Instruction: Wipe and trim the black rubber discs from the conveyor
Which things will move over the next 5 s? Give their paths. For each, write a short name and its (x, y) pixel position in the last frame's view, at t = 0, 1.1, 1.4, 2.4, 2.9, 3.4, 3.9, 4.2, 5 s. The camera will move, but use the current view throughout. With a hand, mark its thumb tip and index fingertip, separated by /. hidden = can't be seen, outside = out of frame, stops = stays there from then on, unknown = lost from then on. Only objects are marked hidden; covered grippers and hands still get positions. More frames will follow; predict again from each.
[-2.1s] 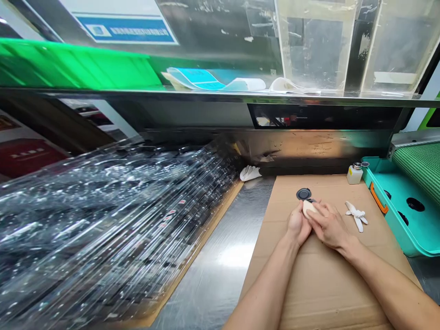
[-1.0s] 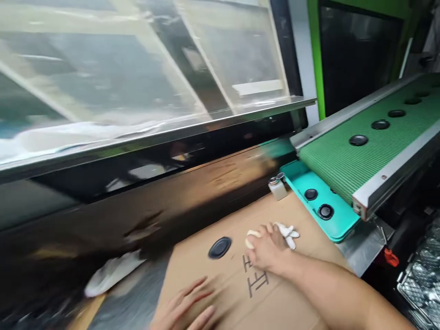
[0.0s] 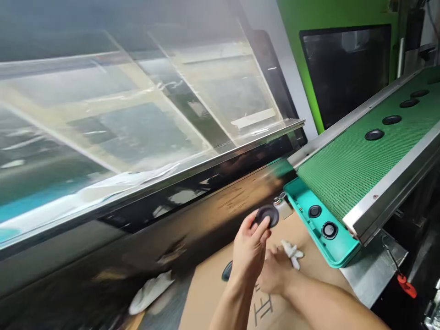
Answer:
black rubber disc: (267, 217) (231, 283) outside (245, 274) (249, 272) (249, 271) (248, 279) (250, 277) (239, 278)
cream wiping sponge: hidden outside outside outside outside outside outside (165, 318) outside
knotted white cloth: (293, 254) (293, 254) (293, 254) (293, 254) (293, 254) (293, 254) (293, 254) (293, 254) (255, 256)
left hand: (275, 216)/(268, 208) (213, 284)/(231, 273) outside/(231, 310) (235, 267)/(239, 258) (238, 268)/(242, 261) (236, 268)/(245, 257) (239, 269)/(248, 263) (240, 271)/(249, 262) (223, 277)/(233, 262)

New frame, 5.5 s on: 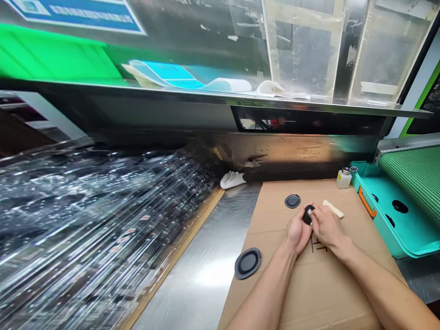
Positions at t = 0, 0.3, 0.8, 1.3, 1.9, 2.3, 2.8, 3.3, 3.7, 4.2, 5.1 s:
black rubber disc: (308, 214) (309, 215) (308, 220) (312, 227) (312, 226) (313, 229) (310, 225) (306, 223) (304, 221) (308, 222) (312, 222)
knotted white cloth: (311, 213) (319, 212) hidden hidden hidden hidden hidden (308, 210) (310, 210) (320, 214) (328, 223)
left hand: (304, 207)/(311, 203) (304, 207)/(310, 203) (301, 204)/(317, 218) (310, 205)/(319, 228) (308, 205)/(318, 228) (313, 207)/(317, 232) (308, 206)/(317, 223) (307, 207)/(311, 215) (308, 210)/(308, 215) (300, 204)/(311, 217) (308, 207)/(316, 218)
right hand: (311, 218)/(309, 222) (322, 206)/(321, 210) (314, 214)/(310, 213) (317, 220)/(320, 227) (315, 217)/(314, 220) (318, 220)/(322, 227) (317, 217)/(319, 225) (308, 215)/(305, 216) (308, 219)/(302, 220) (311, 222)/(309, 227) (318, 217)/(316, 223)

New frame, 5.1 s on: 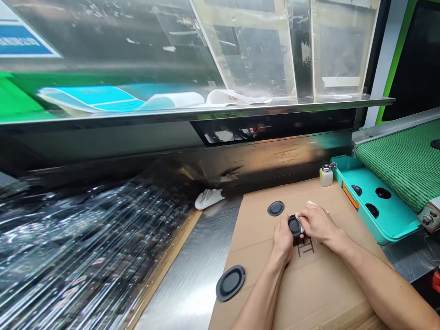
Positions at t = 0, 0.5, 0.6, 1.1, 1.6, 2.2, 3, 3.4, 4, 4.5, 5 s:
black rubber disc: (295, 225) (294, 225) (293, 225) (280, 219) (282, 219) (285, 220) (279, 218) (275, 217) (279, 218) (284, 217) (290, 219)
cream wiping sponge: (313, 204) (313, 204) (313, 204) (313, 209) (288, 212) (294, 222) (307, 204) (307, 206) (305, 204) (309, 203) (314, 202)
knotted white cloth: (300, 225) (308, 235) (309, 236) (326, 242) stops
left hand: (289, 211)/(299, 220) (288, 211)/(297, 222) (287, 211)/(297, 220) (273, 210)/(284, 209) (280, 210)/(289, 205) (280, 211)/(289, 207) (270, 215)/(280, 205) (260, 212)/(281, 205) (266, 211)/(288, 205) (274, 206)/(287, 208) (310, 226)/(283, 209)
right hand: (301, 218)/(300, 225) (302, 223)/(302, 230) (301, 227)/(300, 234) (311, 210)/(314, 210) (286, 229)/(280, 223) (294, 230)/(292, 212) (304, 213)/(304, 197) (303, 214)/(303, 198) (305, 211)/(306, 193) (314, 205)/(313, 201) (319, 205)/(319, 202)

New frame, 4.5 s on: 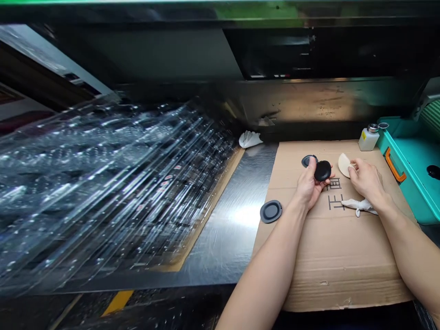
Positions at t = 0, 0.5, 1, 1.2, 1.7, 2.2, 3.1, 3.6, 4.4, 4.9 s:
black rubber disc: (308, 160) (308, 160) (308, 160) (308, 160) (308, 160) (310, 162) (293, 158) stops
black rubber disc: (322, 171) (331, 174) (326, 179) (325, 192) (322, 219) hidden hidden hidden hidden hidden
black rubber disc: hidden hidden hidden hidden hidden hidden outside outside (330, 168) (331, 168)
cream wiping sponge: (344, 165) (349, 166) (349, 167) (349, 166) (349, 166) (349, 166) (354, 165) (354, 166) (354, 168) (328, 174)
left hand: (315, 157)/(325, 164) (350, 186)/(326, 162) (342, 179)/(333, 174) (333, 178)/(330, 182) (325, 232)/(334, 212) (316, 168)/(307, 157) (351, 150)/(345, 140) outside (333, 164)/(331, 160) (323, 164)/(334, 163)
right hand: (351, 168)/(349, 164) (355, 169)/(354, 167) (355, 170)/(354, 167) (355, 170)/(354, 167) (355, 170)/(354, 167) (354, 171)/(352, 170) (341, 174)/(344, 168) unknown

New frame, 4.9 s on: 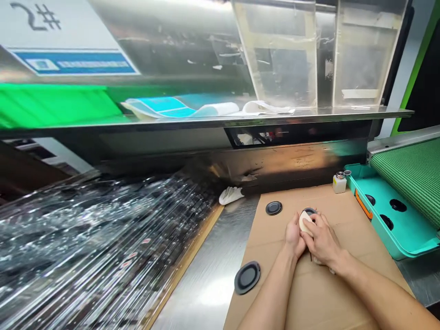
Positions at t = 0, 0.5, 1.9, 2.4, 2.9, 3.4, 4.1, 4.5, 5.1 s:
black rubber disc: (309, 214) (309, 216) (312, 221) (313, 220) (301, 218) (304, 219) stops
cream wiping sponge: (305, 222) (302, 221) (318, 213) (319, 205) (325, 216) (326, 217) stops
knotted white cloth: (323, 264) (323, 264) (323, 264) (323, 264) (323, 264) (321, 234) (321, 245) (312, 247) (332, 214)
right hand: (306, 228)/(302, 221) (308, 224)/(305, 218) (317, 215)/(314, 209) (316, 212)/(317, 208) (327, 211)/(328, 209) (314, 217)/(314, 221) (312, 221)/(310, 226) (307, 223)/(305, 228) (333, 199)/(330, 201)

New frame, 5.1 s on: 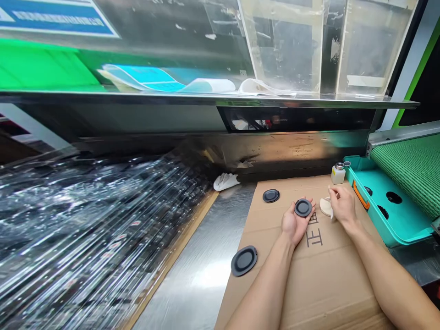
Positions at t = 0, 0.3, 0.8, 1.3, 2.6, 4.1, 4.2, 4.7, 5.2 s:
knotted white cloth: (331, 204) (332, 202) hidden hidden (321, 205) hidden hidden (327, 230) (310, 221)
left hand: (295, 203)/(304, 198) (295, 203)/(304, 199) (305, 202)/(312, 199) (301, 202)/(310, 201) (304, 201)/(311, 201) (305, 204)/(312, 202) (304, 205)/(311, 202) (292, 201)/(298, 199) (290, 197)/(303, 202)
right hand: (331, 190)/(329, 192) (331, 200)/(332, 203) (307, 208)/(302, 210) (306, 210)/(302, 213) (318, 203)/(316, 207) (314, 210)/(311, 213) (311, 215)/(309, 218) (324, 201)/(324, 204) (311, 225)/(313, 230)

